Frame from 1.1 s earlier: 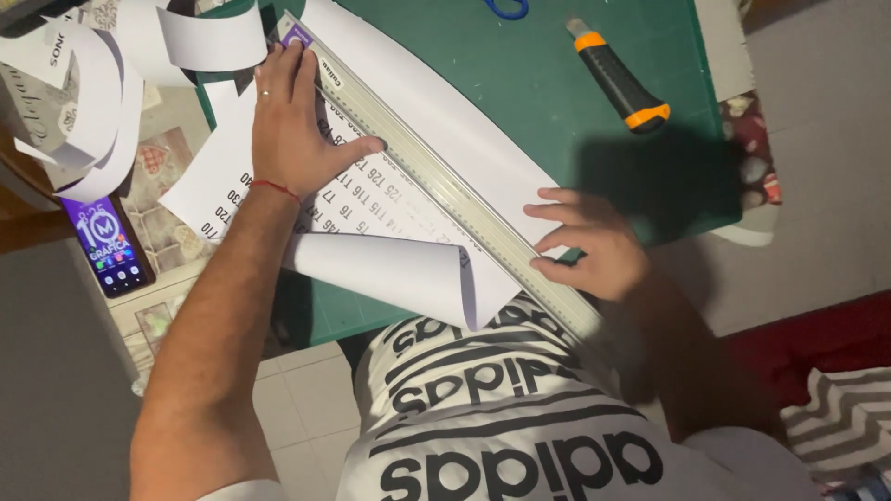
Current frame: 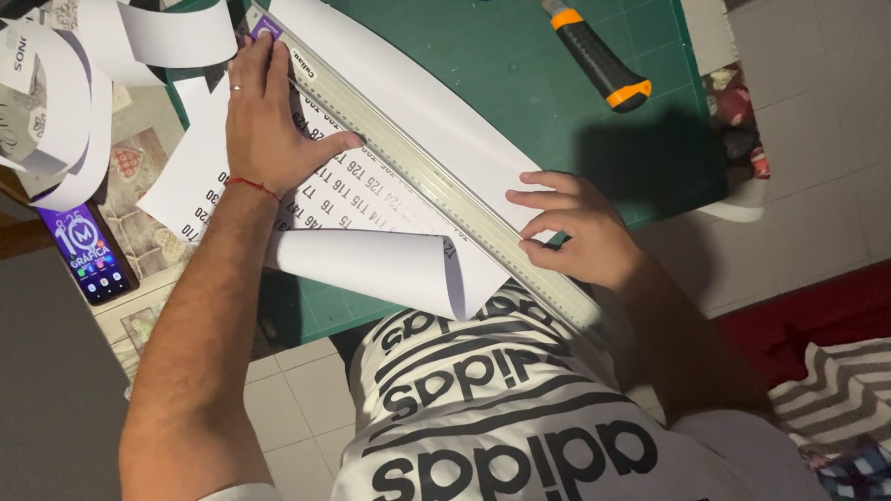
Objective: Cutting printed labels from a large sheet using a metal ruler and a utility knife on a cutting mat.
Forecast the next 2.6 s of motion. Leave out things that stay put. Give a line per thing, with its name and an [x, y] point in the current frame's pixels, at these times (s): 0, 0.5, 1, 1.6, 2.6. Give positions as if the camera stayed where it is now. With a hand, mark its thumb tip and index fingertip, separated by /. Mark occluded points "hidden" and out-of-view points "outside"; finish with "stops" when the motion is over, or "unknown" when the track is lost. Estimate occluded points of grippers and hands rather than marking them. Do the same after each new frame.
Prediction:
black and orange utility knife: [596, 56] [596, 56] [578, 46] [319, 34] [311, 58]
long metal ruler: [423, 177] [430, 181] [438, 185] [422, 196] [435, 187]
left hand: [363, 140]/[280, 42] [385, 147]/[278, 41] [393, 146]/[327, 99] [426, 206]/[319, 99] [429, 197]/[330, 84]
right hand: [519, 240]/[525, 241] [530, 246]/[534, 244] [576, 70]/[599, 37] [323, 50]/[305, 1] [319, 73]/[302, 45]

